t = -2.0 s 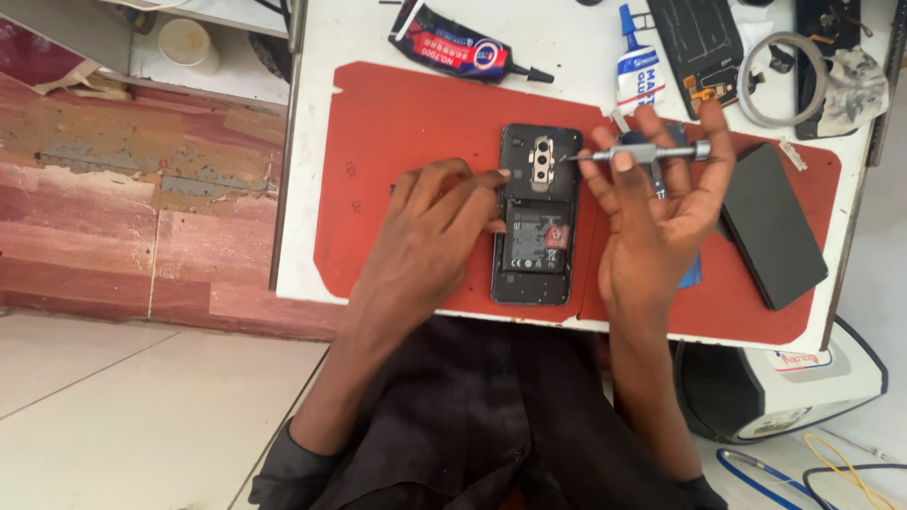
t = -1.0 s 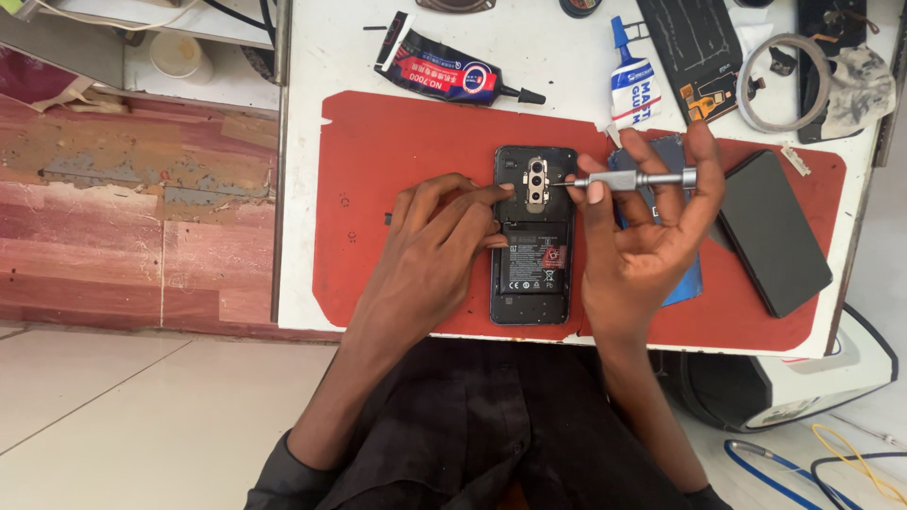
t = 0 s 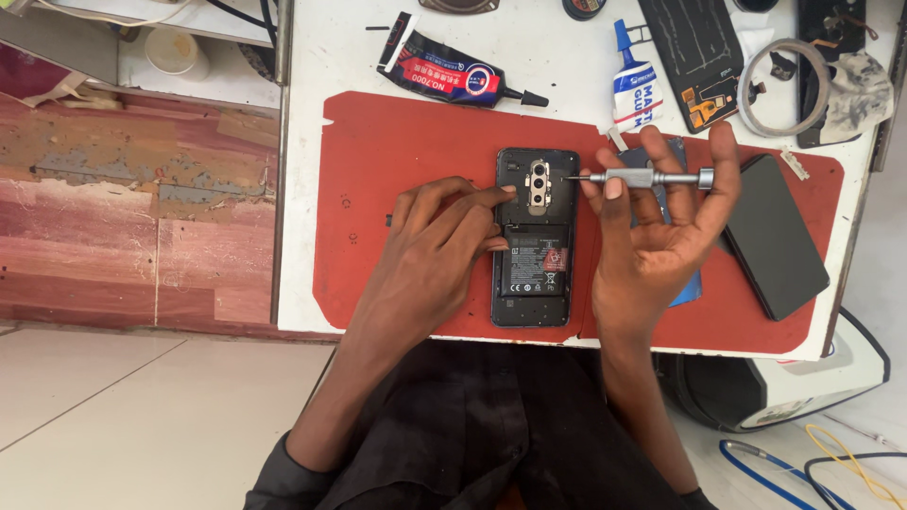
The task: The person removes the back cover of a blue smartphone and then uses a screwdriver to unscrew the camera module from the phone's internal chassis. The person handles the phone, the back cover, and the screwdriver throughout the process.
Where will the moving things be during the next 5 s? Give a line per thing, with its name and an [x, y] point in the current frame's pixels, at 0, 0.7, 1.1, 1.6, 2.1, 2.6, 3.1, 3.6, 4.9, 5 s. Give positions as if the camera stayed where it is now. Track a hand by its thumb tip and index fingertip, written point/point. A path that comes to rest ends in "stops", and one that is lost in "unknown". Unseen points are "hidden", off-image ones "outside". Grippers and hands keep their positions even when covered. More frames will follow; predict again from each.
silver precision screwdriver: [642, 178] [640, 175] [638, 175] [643, 179] [630, 190] [600, 199] [598, 204] [624, 240] [648, 192] [644, 194]
left hand: [508, 243]/[489, 226] [505, 242]/[488, 228] [507, 244]/[487, 229] [507, 244]/[490, 222] [508, 251]/[493, 226] [509, 262]/[492, 237] [511, 269]/[492, 257] [507, 274]/[503, 263] [503, 279]/[499, 273] [500, 280]/[496, 274]
right hand: [609, 181]/[717, 142] [616, 179]/[704, 133] [609, 178]/[700, 140] [607, 184]/[709, 145] [595, 192]/[687, 141] [621, 197]/[607, 154] [624, 193]/[603, 158] [595, 249]/[711, 185] [625, 193]/[732, 141] [619, 194]/[726, 143]

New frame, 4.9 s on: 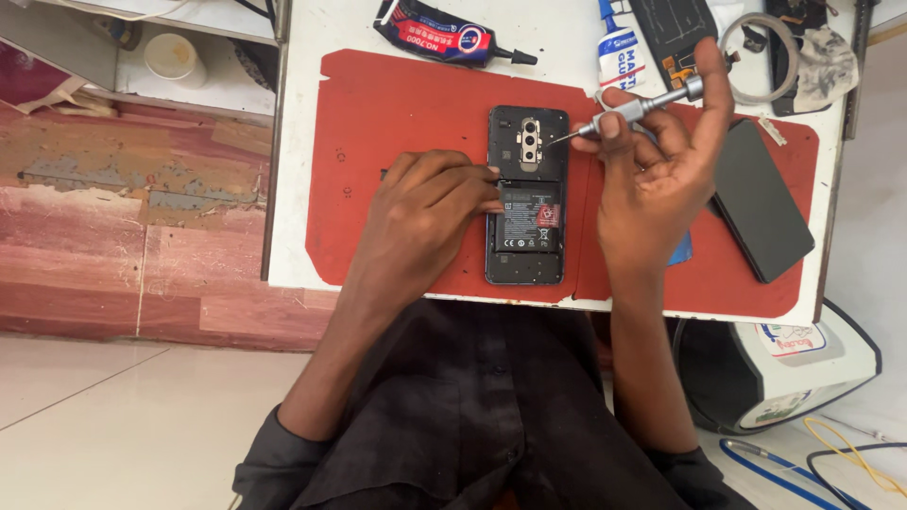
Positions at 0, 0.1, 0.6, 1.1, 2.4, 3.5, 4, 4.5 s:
silver precision screwdriver: [629, 112] [625, 114] [615, 118] [570, 128] [607, 129] [578, 172] [617, 141] [607, 142]
right hand: [607, 110]/[705, 58] [601, 111]/[700, 58] [587, 120]/[682, 60] [566, 140]/[598, 79] [573, 142]/[655, 87] [559, 183]/[652, 132] [596, 145]/[692, 99] [584, 146]/[670, 97]

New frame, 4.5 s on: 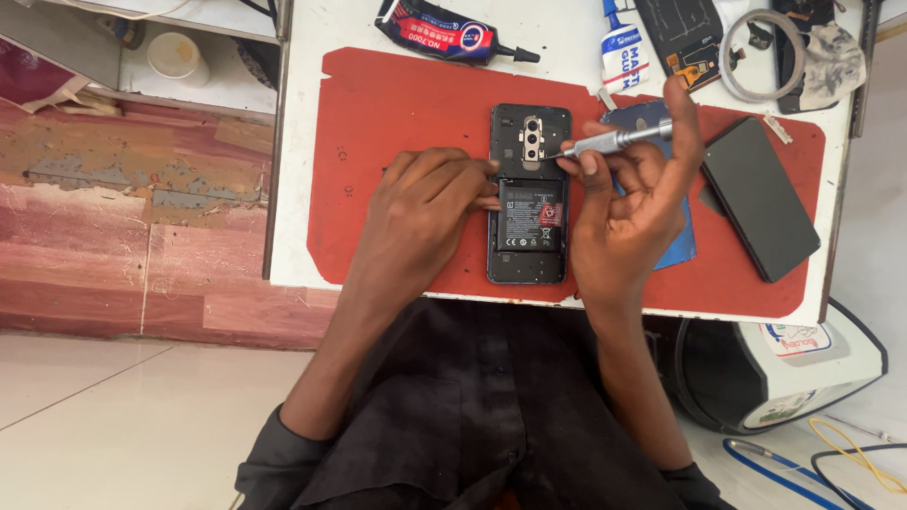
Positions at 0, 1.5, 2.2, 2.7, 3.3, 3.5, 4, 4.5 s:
silver precision screwdriver: [609, 142] [601, 165] [578, 176] [578, 175] [601, 127] [598, 129] [603, 123] [604, 141]
right hand: [586, 146]/[674, 96] [592, 172]/[674, 125] [569, 188]/[642, 132] [572, 188]/[647, 133] [580, 128]/[650, 76] [572, 130]/[643, 79] [585, 121]/[655, 70] [587, 143]/[648, 89]

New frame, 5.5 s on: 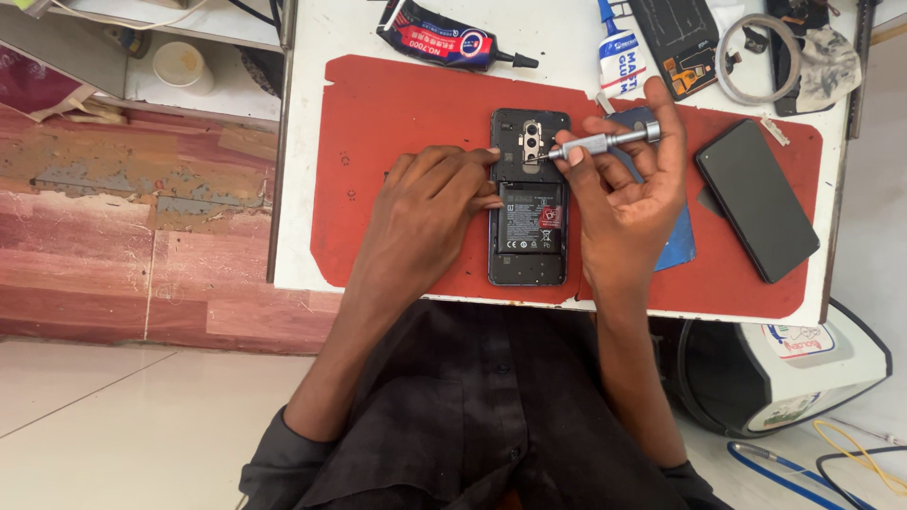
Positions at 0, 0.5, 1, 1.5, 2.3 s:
silver precision screwdriver: [599, 143] [575, 146] [563, 147] [562, 145] [567, 173]
right hand: [569, 151]/[650, 86] [545, 158]/[601, 92] [554, 157]/[580, 84] [537, 167]/[580, 95] [533, 183]/[629, 117]

